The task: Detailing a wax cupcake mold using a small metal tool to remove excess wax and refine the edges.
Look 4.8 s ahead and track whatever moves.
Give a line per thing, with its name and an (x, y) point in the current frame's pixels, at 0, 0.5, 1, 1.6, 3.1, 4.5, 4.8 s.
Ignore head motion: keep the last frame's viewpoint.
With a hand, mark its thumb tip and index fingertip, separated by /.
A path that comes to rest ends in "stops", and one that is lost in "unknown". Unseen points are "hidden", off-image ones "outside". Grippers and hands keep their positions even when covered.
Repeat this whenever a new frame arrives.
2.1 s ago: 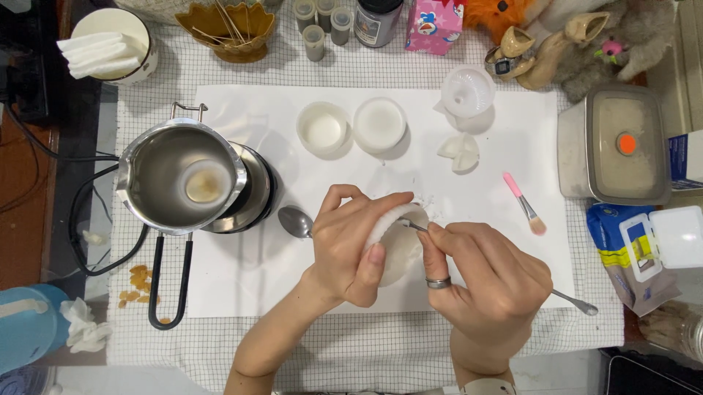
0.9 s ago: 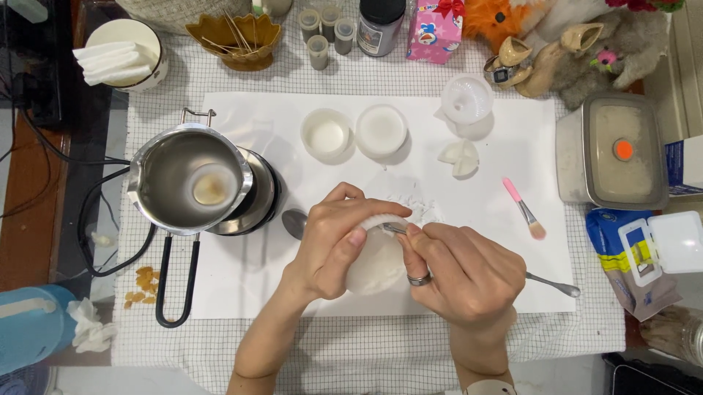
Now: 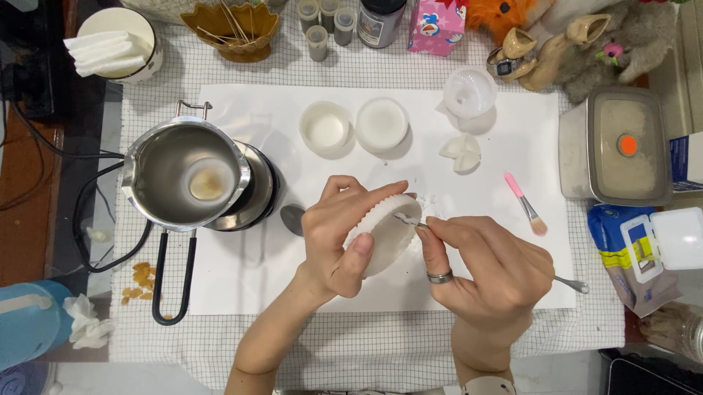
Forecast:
left hand: (368, 236)/(401, 189) (373, 243)/(404, 195) (378, 241)/(407, 200) (371, 232)/(419, 219) (374, 235)/(402, 198) (357, 224)/(397, 187) (364, 237)/(394, 188)
right hand: (430, 216)/(434, 227) (429, 222)/(433, 233) (422, 224)/(430, 231) (425, 219)/(423, 231) (425, 216)/(431, 229) (415, 212)/(419, 217) (418, 216)/(425, 222)

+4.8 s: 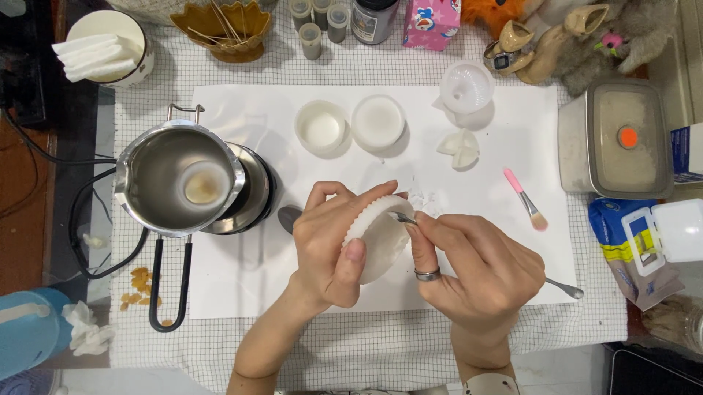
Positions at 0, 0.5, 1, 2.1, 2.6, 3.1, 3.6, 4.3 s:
white fluted wax cupcake mold: (380, 238) (384, 244) (390, 247) (357, 209) (371, 214) (365, 210) (369, 209) (352, 195)
thin metal sculpting tool: (487, 255) (490, 260) (494, 261) (513, 289) (555, 260) (585, 317) hidden hidden
left hand: (360, 242)/(391, 189) (364, 250)/(400, 201) (369, 252)/(406, 209) (324, 171)/(385, 182) (330, 169)/(403, 165) (325, 168)/(393, 161) (332, 165)/(390, 157) (313, 185)/(375, 142)
right hand: (416, 217)/(424, 223) (416, 223)/(424, 232) (425, 223)/(424, 235) (463, 258)/(441, 265) (478, 241)/(519, 251) (591, 303)/(585, 317) outside (517, 345)/(484, 303)

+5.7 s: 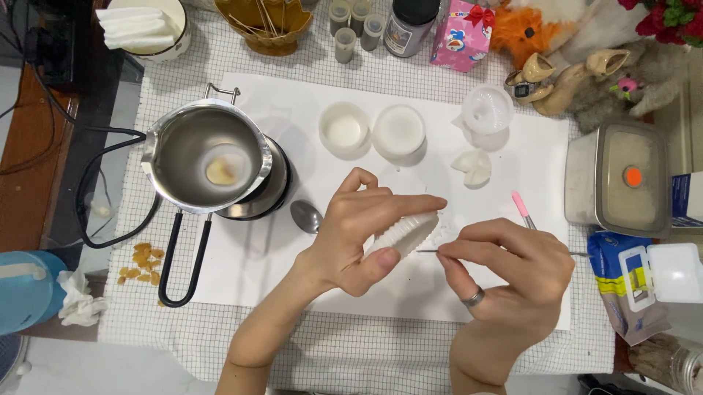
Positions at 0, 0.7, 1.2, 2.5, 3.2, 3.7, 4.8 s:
white fluted wax cupcake mold: (402, 236) (408, 233) (401, 228) (403, 237) (417, 240) (419, 243) (397, 204)
thin metal sculpting tool: (502, 252) (496, 254) (513, 267) (553, 260) (514, 260) stops
left hand: (395, 252)/(440, 207) (400, 255)/(442, 206) (380, 236)/(430, 183) (350, 230)/(434, 207) (399, 245)/(452, 197) (411, 238)/(452, 203) (383, 159)/(427, 170)
right hand: (442, 244)/(445, 250) (439, 250)/(423, 257) (447, 240)/(459, 245) (488, 229)/(491, 236) (443, 219)/(450, 232) (444, 215)/(450, 236) (428, 230)/(446, 236)

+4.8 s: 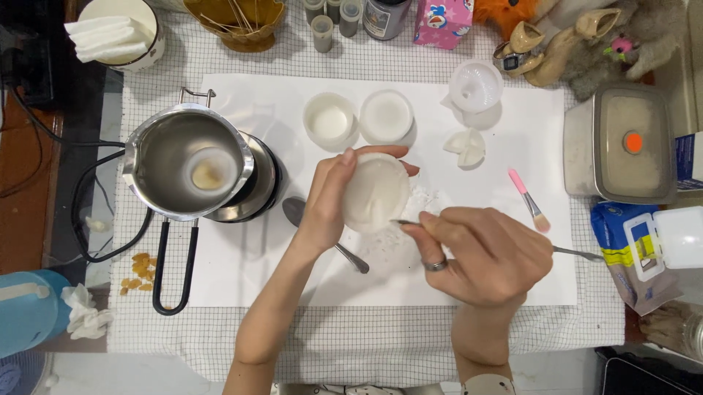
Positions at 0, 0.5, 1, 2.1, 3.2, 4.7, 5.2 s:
white fluted wax cupcake mold: (376, 193) (396, 214) (404, 225) (395, 226) (400, 221) (385, 222) (380, 204)
thin metal sculpting tool: (498, 239) (494, 228) (504, 240) (493, 242) (499, 237) (488, 233) (515, 238)
left hand: (354, 149)/(405, 155) (370, 198)/(421, 166) (392, 230)/(428, 180) (375, 206)/(427, 195) (380, 226)/(422, 175) (366, 191)/(419, 190) (339, 180)/(404, 164)
right hand: (407, 218)/(426, 222) (423, 187)/(430, 207) (426, 204)/(436, 222) (408, 207)/(424, 209) (431, 204)/(435, 211) (405, 198)/(415, 194) (444, 215)/(449, 218)

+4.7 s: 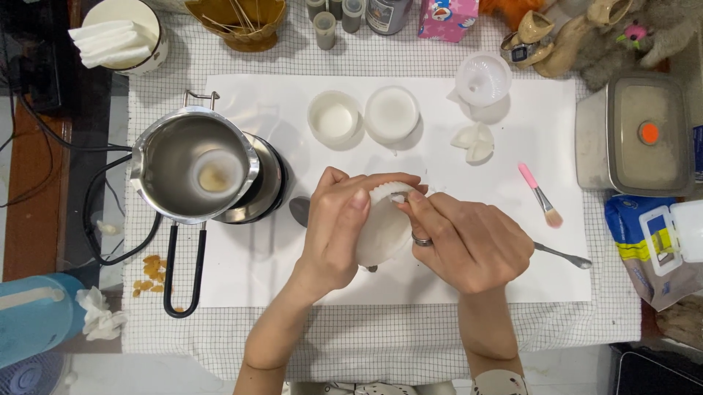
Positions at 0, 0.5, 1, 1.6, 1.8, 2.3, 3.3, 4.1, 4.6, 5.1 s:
white fluted wax cupcake mold: (386, 223) (379, 205) (382, 210) (405, 224) (406, 224) (412, 229) (406, 225) (410, 241) (408, 232) (386, 203)
thin metal sculpting tool: (492, 232) (520, 236) (535, 227) (507, 239) (510, 241) (514, 252) (512, 243) (521, 257) (517, 247) (508, 222)
left hand: (364, 192)/(420, 189) (336, 182)/(404, 163) (342, 214)/(406, 161) (390, 234)/(429, 187) (399, 240)/(433, 188) (401, 239)/(443, 199) (390, 237)/(430, 189) (399, 250)/(441, 211) (390, 232)/(439, 199) (355, 194)/(407, 153)
right hand: (406, 197)/(416, 192) (447, 213)/(452, 216) (461, 202)/(470, 215) (433, 202)/(445, 218) (435, 203)/(447, 221) (426, 214)/(436, 222) (430, 207)/(437, 211) (427, 232)/(439, 227) (417, 218)/(435, 211) (431, 194)/(440, 202)

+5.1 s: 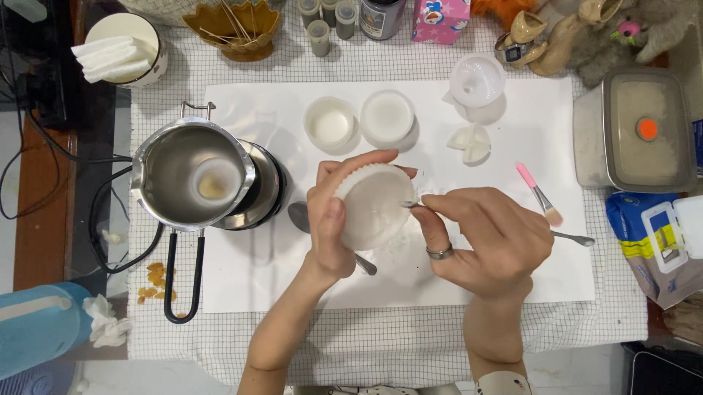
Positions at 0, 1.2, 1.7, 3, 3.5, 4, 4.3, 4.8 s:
white fluted wax cupcake mold: (375, 206) (398, 222) (374, 217) (397, 238) (400, 244) (403, 244) (404, 245) (396, 226)
thin metal sculpting tool: (498, 223) (486, 264) (567, 243) (503, 255) (508, 257) (510, 258) (511, 260) (498, 276)
left hand: (341, 198)/(396, 157) (369, 210)/(425, 189) (342, 215)/(398, 174) (378, 251)/(420, 190) (384, 255)/(430, 207) (386, 253)/(430, 207) (390, 256)/(430, 214) (370, 198)/(421, 197)
right hand: (421, 196)/(431, 204) (387, 264)/(408, 255) (457, 210)/(500, 229) (425, 218)/(440, 230) (426, 225)/(443, 237) (423, 228)/(441, 238) (424, 231)/(437, 240) (396, 262)/(426, 257)

